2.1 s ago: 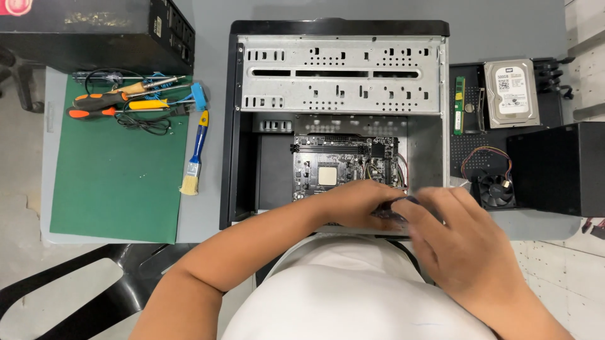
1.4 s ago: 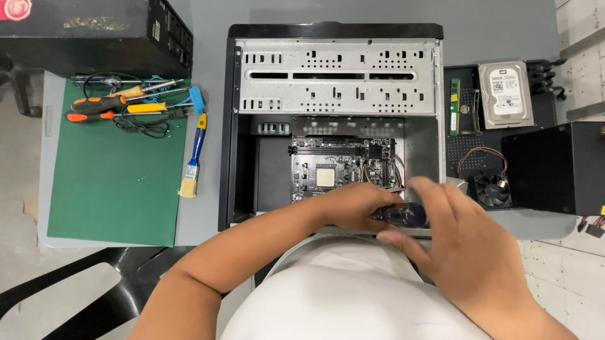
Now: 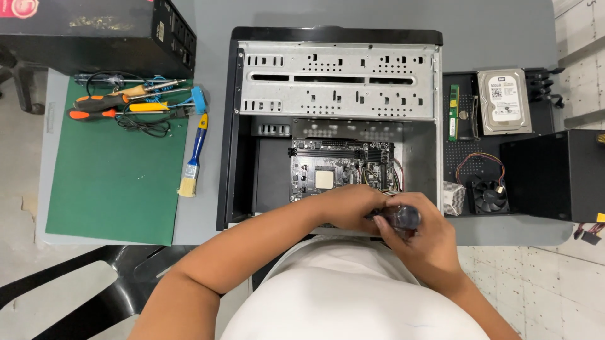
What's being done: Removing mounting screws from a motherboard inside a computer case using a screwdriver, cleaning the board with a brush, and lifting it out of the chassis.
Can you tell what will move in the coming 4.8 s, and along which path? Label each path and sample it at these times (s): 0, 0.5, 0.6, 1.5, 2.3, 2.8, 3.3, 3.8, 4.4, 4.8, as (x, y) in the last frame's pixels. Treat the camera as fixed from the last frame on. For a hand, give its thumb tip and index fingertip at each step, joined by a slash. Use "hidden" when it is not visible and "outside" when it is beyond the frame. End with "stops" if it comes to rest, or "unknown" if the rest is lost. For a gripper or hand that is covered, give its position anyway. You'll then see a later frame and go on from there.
long screwdriver with dark translucent handle: (393, 216) (476, 218) (482, 218) (404, 212) (417, 216) (472, 234) (521, 238) (508, 239) (404, 183) (364, 193)
bundle of multicolored case wires: (396, 177) (396, 177) (396, 177) (376, 198) (383, 196) stops
small silver screw: hidden hidden hidden hidden hidden hidden (420, 201) (403, 194) (309, 191) hidden
left hand: (381, 231)/(380, 220) (373, 209)/(384, 199) (377, 207)/(385, 201) (352, 191)/(355, 187) (358, 206)/(363, 205) (362, 223)/(371, 226) (368, 215)/(362, 212) (389, 218)/(403, 192) (305, 193)/(315, 186) (190, 140)/(203, 135)
right hand: (379, 221)/(388, 205) (515, 215)/(525, 206) (537, 218)/(546, 211) (407, 207)/(417, 204) (420, 210)/(429, 206) (505, 239)/(510, 230) (595, 259)/(564, 241) (582, 261)/(556, 247) (464, 175)/(450, 172) (422, 189)/(412, 187)

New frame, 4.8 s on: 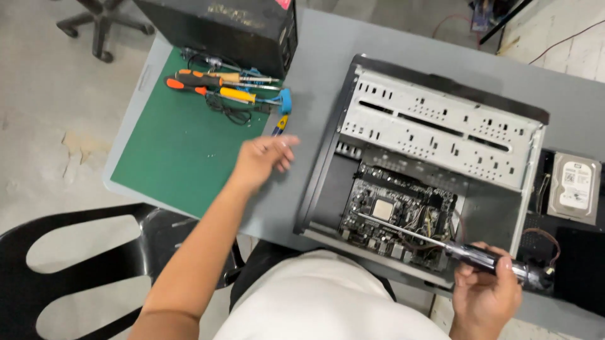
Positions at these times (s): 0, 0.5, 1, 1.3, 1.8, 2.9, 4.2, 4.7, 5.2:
long screwdriver with dark translucent handle: (446, 246) (444, 244) (450, 249) (380, 221) (251, 181) (235, 170) stops
blue and yellow paintbrush: (279, 129) (279, 129) (279, 129) (279, 129) (279, 129) (279, 129) (279, 129) (270, 147) (266, 137)
left hand: (285, 143)/(296, 142) (234, 129)/(229, 125) (233, 122)/(234, 122) (249, 173)/(253, 167) (253, 172)/(274, 179) (262, 165)/(266, 157) (348, 158)/(358, 149) (274, 177)/(267, 160) (269, 160)/(272, 154)
right hand: (507, 262)/(493, 255) (511, 264)/(492, 257) (511, 289)/(499, 273) (392, 279)/(410, 264) (231, 224)/(218, 208) (438, 211)/(440, 210) (428, 204)/(447, 193) (441, 197)/(450, 191) (443, 211)/(438, 196)

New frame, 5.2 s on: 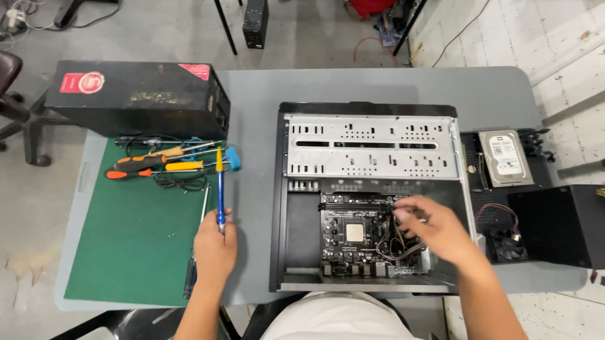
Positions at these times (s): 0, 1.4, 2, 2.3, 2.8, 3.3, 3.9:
blue and yellow paintbrush: (221, 200) (420, 195) (421, 222) (424, 231) (395, 226) (354, 242) (351, 228)
left hand: (229, 221)/(231, 214) (290, 203)/(272, 184) (293, 200)/(273, 184) (295, 199)/(273, 184) (291, 197)/(272, 183) (290, 202)/(271, 184) (290, 203)/(271, 183)
right hand: (401, 219)/(393, 206) (415, 191)/(416, 191) (418, 215)/(416, 219) (421, 219)/(421, 225) (391, 222)/(392, 228) (350, 243)/(352, 244) (344, 228)/(341, 228)

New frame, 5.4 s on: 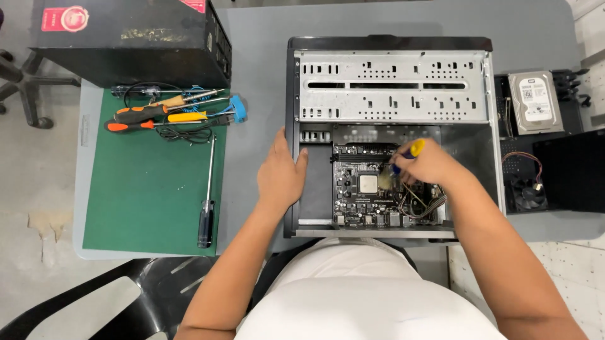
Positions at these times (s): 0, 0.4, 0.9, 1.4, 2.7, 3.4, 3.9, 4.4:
blue and yellow paintbrush: (399, 165) (429, 167) (430, 190) (392, 176) (346, 183) (226, 218) (229, 178) (239, 189)
left hand: (303, 150)/(281, 131) (303, 150)/(281, 130) (303, 150)/(281, 131) (303, 151)/(281, 131) (302, 150)/(280, 130) (263, 175)/(276, 163) (234, 182)/(234, 178) (270, 182)/(260, 179)
right hand: (392, 166)/(393, 167) (419, 169)/(417, 169) (423, 187)/(422, 194) (382, 177)/(385, 180) (354, 186)/(353, 185) (307, 225)/(299, 215) (406, 154)/(403, 147) (379, 172)/(375, 147)

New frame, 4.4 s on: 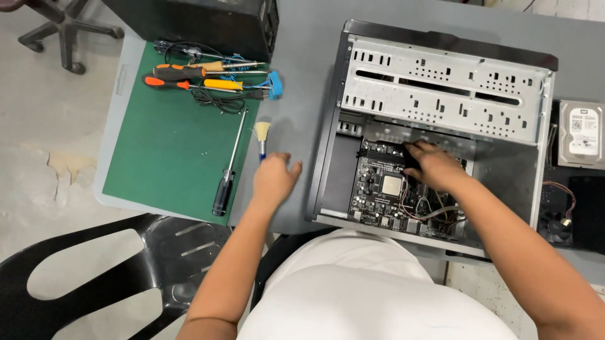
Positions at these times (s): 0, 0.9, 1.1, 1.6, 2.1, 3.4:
black motherboard: (408, 188) (426, 187) (441, 174) (441, 159) (408, 144) (338, 199)
bundle of multicolored case wires: (437, 212) (437, 212) (437, 212) (437, 212) (444, 212) (458, 191)
left hand: (297, 163)/(286, 158) (287, 172)/(286, 168) (282, 155)/(285, 149) (406, 155)/(397, 138) (372, 150)/(360, 146) (295, 239)/(284, 221)
right hand: (406, 173)/(407, 148) (393, 166)/(427, 154) (418, 148)/(457, 139) (429, 122)/(461, 100) (441, 229)/(451, 197) (461, 202)/(454, 183)

